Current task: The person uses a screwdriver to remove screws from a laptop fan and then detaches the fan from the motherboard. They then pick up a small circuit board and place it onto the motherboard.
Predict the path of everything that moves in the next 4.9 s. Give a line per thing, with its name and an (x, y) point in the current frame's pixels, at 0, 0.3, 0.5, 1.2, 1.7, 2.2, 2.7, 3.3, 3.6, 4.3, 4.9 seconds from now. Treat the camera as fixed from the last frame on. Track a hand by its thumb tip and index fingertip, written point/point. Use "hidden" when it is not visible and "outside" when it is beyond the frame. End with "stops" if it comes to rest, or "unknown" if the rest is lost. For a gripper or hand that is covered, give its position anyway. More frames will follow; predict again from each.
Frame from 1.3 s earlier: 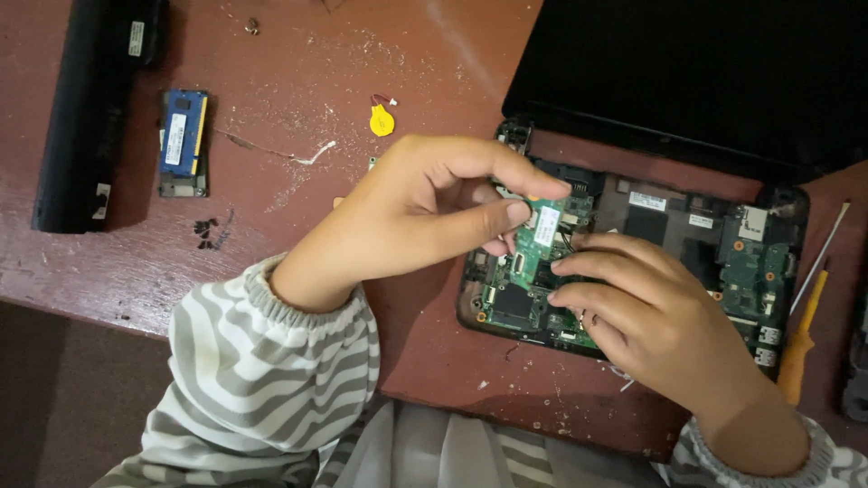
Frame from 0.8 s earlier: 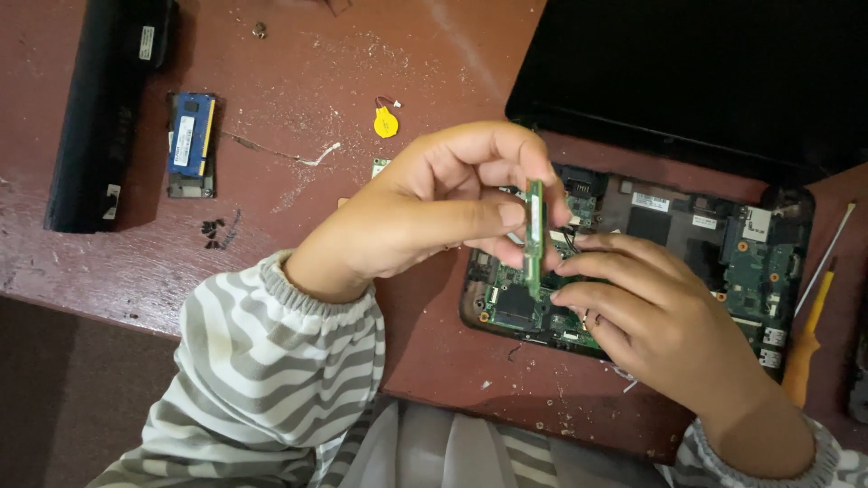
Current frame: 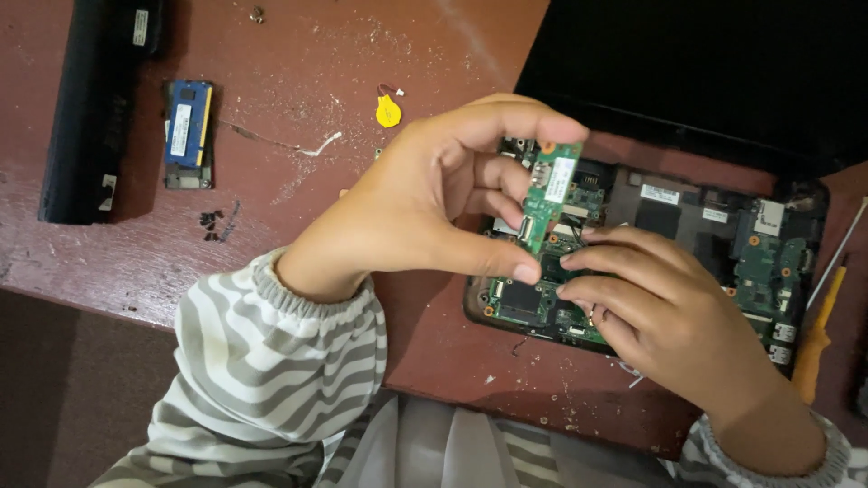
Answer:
small green circuit board with white label: (547, 198) (504, 226) (498, 258) (494, 265) (498, 266) (498, 263) (501, 267) (501, 266) (496, 267) stops
left hand: (538, 276)/(570, 136) (492, 277)/(529, 185) (477, 303)/(520, 224) (475, 307)/(499, 223) (477, 306)/(501, 221) (485, 309)/(498, 225) (476, 297)/(495, 228) (477, 304)/(499, 225) (475, 299)/(494, 226) (472, 299)/(489, 227) (476, 306)/(495, 231)
right hand: (583, 290)/(567, 296) (587, 291)/(569, 294) (590, 293)/(572, 296) (586, 296)/(569, 296) (555, 266)/(530, 241) (552, 269)/(537, 255) stops

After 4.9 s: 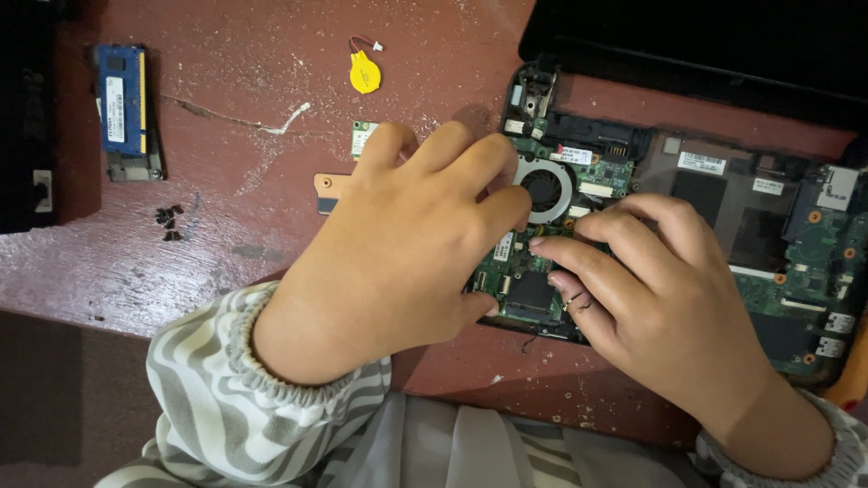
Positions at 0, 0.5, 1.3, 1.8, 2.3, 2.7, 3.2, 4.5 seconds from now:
small green circuit board with white label: (495, 264) (496, 268) hidden hidden (508, 283) (501, 272) stops
left hand: (476, 302)/(494, 220) (466, 275)/(489, 234) (477, 276)/(501, 240) (528, 362)/(496, 270) (540, 403)/(514, 286) (535, 383)/(513, 293) (538, 371)/(508, 288) (494, 370)/(461, 298)
right hand: (561, 261)/(545, 248) (558, 264)/(543, 249) (555, 267)/(548, 253) (619, 281)/(564, 270) unknown

